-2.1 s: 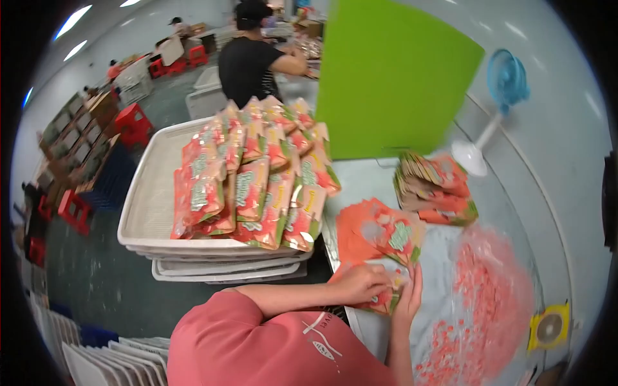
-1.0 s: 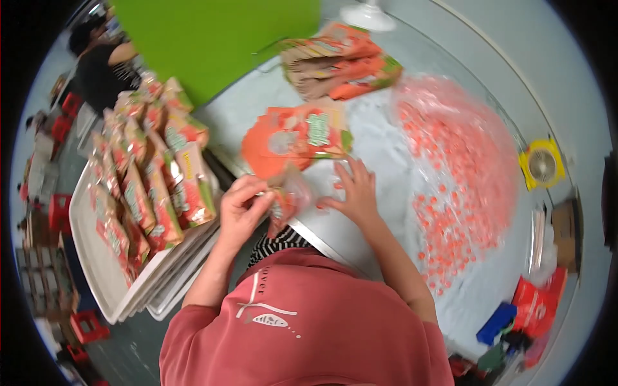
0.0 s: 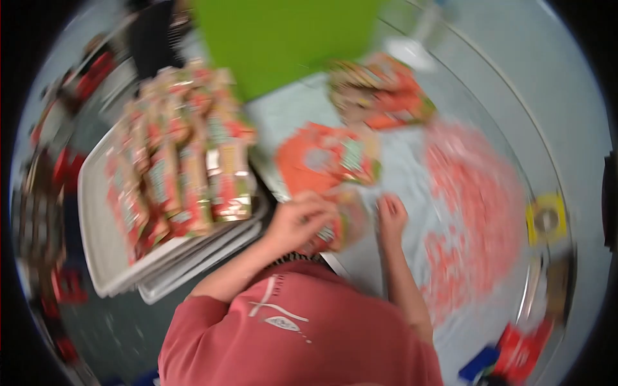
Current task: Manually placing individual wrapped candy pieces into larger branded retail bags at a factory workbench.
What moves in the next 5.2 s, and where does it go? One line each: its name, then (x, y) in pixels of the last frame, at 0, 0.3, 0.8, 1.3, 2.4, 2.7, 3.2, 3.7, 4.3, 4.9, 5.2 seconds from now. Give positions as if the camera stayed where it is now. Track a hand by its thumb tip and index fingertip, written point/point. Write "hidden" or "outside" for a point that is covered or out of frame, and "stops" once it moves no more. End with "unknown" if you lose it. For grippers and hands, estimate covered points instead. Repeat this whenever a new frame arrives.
orange Peeled Fudge pouch: (333, 224) (355, 228) (368, 230) (368, 229) (345, 221) (350, 235) (344, 233) (354, 253) (355, 263) (358, 265) (358, 248)
handful of wrapped red candies: (390, 214) (406, 214) (414, 219) hidden hidden hidden hidden hidden hidden hidden hidden
left hand: (329, 218)/(332, 211) (352, 221)/(358, 212) (359, 221)/(367, 212) (362, 221)/(368, 212) (332, 216)/(334, 210) (357, 225)/(360, 217) (350, 222)/(356, 213) (357, 237)/(360, 225) (356, 250)/(354, 247) (360, 248)/(359, 246) (346, 236)/(349, 235)
right hand: (383, 199)/(381, 203) (417, 196)/(410, 193) (402, 211)/(407, 203) (394, 215)/(397, 205) (395, 213)/(396, 206) (375, 214)/(375, 213) (359, 240)/(364, 229) (371, 264)/(361, 253) (373, 285)/(372, 268) (363, 285)/(361, 275) (393, 261)/(396, 250)

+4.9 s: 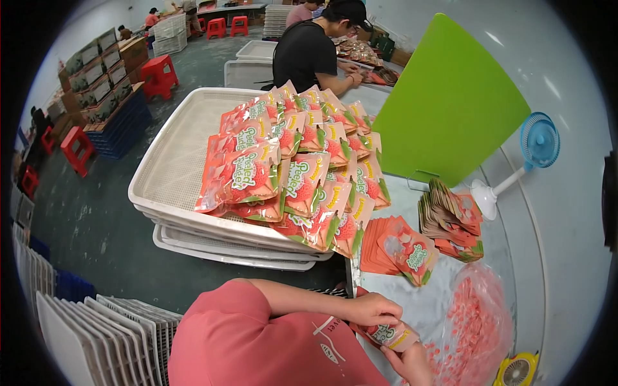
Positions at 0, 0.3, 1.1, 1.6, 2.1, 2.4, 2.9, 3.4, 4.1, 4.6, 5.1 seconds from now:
orange Peeled Fudge pouch: (386, 332) (395, 320) (380, 323) (374, 327) (382, 328) (356, 204) (248, 112) (265, 105) (247, 96) hidden hidden
orange Peeled Fudge pouch: (411, 253) (411, 253) (411, 253) (411, 253) (411, 253) (411, 253) (411, 253) (411, 253) (408, 252) (403, 253) (415, 270)
left hand: (395, 321)/(392, 319) (391, 307)/(392, 308) (383, 305)/(383, 308) (382, 317)/(383, 316) (395, 314)/(401, 311) (358, 137)/(362, 124) (245, 85)/(239, 80) (254, 96)/(247, 101) (236, 103)/(238, 95) (231, 70)/(228, 66) (326, 305)/(351, 311)
right hand: (383, 349)/(385, 340) (414, 339)/(421, 331) (403, 334)/(411, 323) (391, 337)/(396, 333) (401, 339)/(402, 337) (404, 333)/(401, 332) (363, 327)/(360, 325) (366, 322)/(361, 321) (415, 276)/(424, 278) (410, 280)/(409, 281) (422, 295)/(423, 295)

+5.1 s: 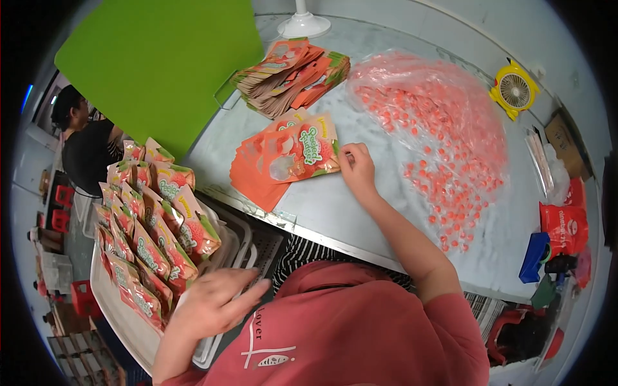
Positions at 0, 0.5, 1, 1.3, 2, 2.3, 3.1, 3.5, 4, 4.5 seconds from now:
orange Peeled Fudge pouch: (303, 151) (328, 181) (359, 203) (373, 207) (376, 213) (372, 219) (355, 222) (354, 226) (357, 216) (363, 219)
orange Peeled Fudge pouch: hidden hidden (333, 174) (323, 177) (308, 185) (279, 155) stops
left hand: (252, 299)/(266, 283) (296, 200)/(296, 176) (306, 175)/(324, 156) (322, 185)/(323, 160) (297, 164)/(297, 161) (257, 125)/(250, 117) (375, 223)/(366, 223) (367, 230)/(362, 235) (375, 237)/(371, 242) (383, 243)/(378, 245)
right hand: (342, 151)/(343, 150) (359, 191)/(361, 188) (386, 226)/(387, 221) (398, 233)/(396, 228) (403, 225)/(401, 228) (398, 226)/(399, 228) (374, 232)/(380, 239) (380, 228)/(387, 231) (377, 238)/(381, 236) (391, 248)/(382, 246)

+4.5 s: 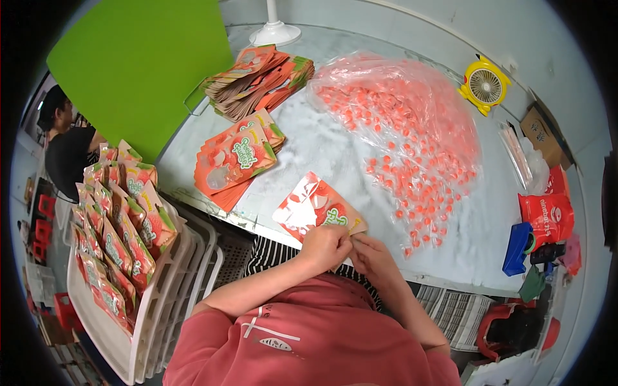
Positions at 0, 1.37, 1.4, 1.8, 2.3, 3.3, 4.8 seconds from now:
orange Peeled Fudge pouch: (319, 212) (312, 245) (312, 248) (313, 255) (320, 264) (288, 233) (273, 226)
handful of wrapped red candies: hidden hidden hidden hidden hidden (341, 162) (335, 181)
left hand: (347, 241)/(341, 243) (332, 272)/(346, 242) (331, 273)/(343, 244) (331, 278)/(338, 246) (328, 281)/(335, 256) (270, 235)/(273, 228) (278, 238)/(280, 227)
right hand: (356, 245)/(346, 244) (328, 267)/(322, 244) (326, 269)/(321, 246) (335, 256)/(323, 248) (344, 269)/(329, 269) (340, 189)/(341, 169) (290, 259)/(292, 243)

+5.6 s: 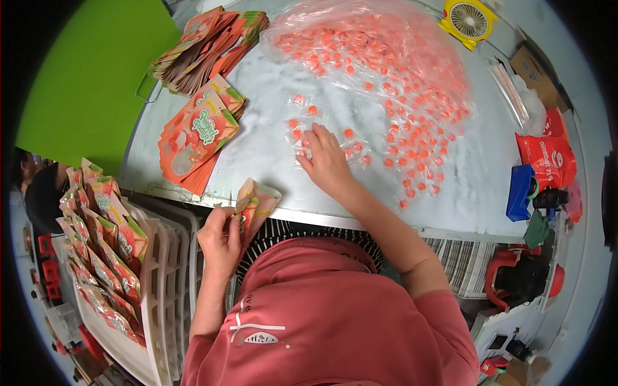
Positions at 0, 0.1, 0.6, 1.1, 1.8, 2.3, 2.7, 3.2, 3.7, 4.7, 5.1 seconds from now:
orange Peeled Fudge pouch: (251, 209) (246, 211) (233, 213) (231, 211) (226, 214) (229, 212) (226, 214) (222, 212) (221, 213) (223, 211) (231, 209)
handful of wrapped red candies: (304, 132) (302, 136) (292, 155) (291, 157) (292, 152) (292, 152) (288, 159) (282, 162) stops
small bunch of wrapped red candies: (356, 148) (356, 148) (356, 148) (356, 148) (348, 148) (351, 151) (354, 153) (345, 149) (353, 161) stops
small bunch of wrapped red candies: hidden hidden hidden hidden hidden hidden hidden hidden hidden (407, 180) (390, 198)
left hand: (234, 215)/(232, 213) (230, 216)/(228, 215) (217, 219)/(214, 219) (215, 217)/(213, 216) (211, 219)/(209, 217) (212, 220)/(211, 218) (210, 219)/(208, 217) (206, 215)/(204, 214) (207, 213)/(205, 212) (210, 208)/(205, 207) (216, 206)/(212, 205)
right hand: (303, 155)/(308, 132) (300, 165)/(306, 141) (318, 170)/(316, 155) (308, 188)/(303, 168) (347, 129)/(347, 119) (324, 128)/(326, 119) (273, 130)/(279, 107) (345, 161)/(342, 143) (384, 173)/(383, 159) (401, 196)/(402, 182) (399, 195)/(404, 175)

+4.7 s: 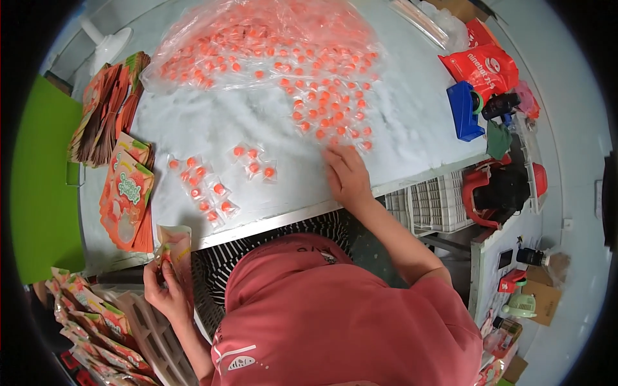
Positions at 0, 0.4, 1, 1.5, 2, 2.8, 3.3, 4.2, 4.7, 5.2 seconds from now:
orange Peeled Fudge pouch: (175, 258) (180, 253) (179, 254) (179, 254) (179, 256) (175, 244) (166, 221) (178, 220) (183, 211) (171, 223)
small bunch of wrapped red candies: (254, 162) (254, 162) (254, 162) (254, 162) (254, 162) (220, 165) (201, 154) hidden hidden hidden
small bunch of wrapped red candies: (333, 150) (324, 174) (326, 174) (326, 174) (320, 174) (241, 160) (231, 151) hidden hidden hidden
left hand: (162, 261)/(159, 261) (166, 257)/(163, 257) (166, 257)/(163, 258) (166, 260)/(164, 258) (165, 261)/(163, 259) (165, 259)/(163, 258) (164, 230)/(159, 226) (184, 199)/(173, 185) (188, 199)/(184, 196) (169, 206)/(165, 200)
right hand: (334, 168)/(328, 154) (334, 167)/(329, 146) (346, 153)/(343, 141) (351, 166)/(346, 155) (312, 184)/(312, 159) (233, 178)/(221, 152) (217, 157)/(215, 150) (194, 173)/(194, 171) (174, 138)/(182, 146) (167, 175)/(159, 169)

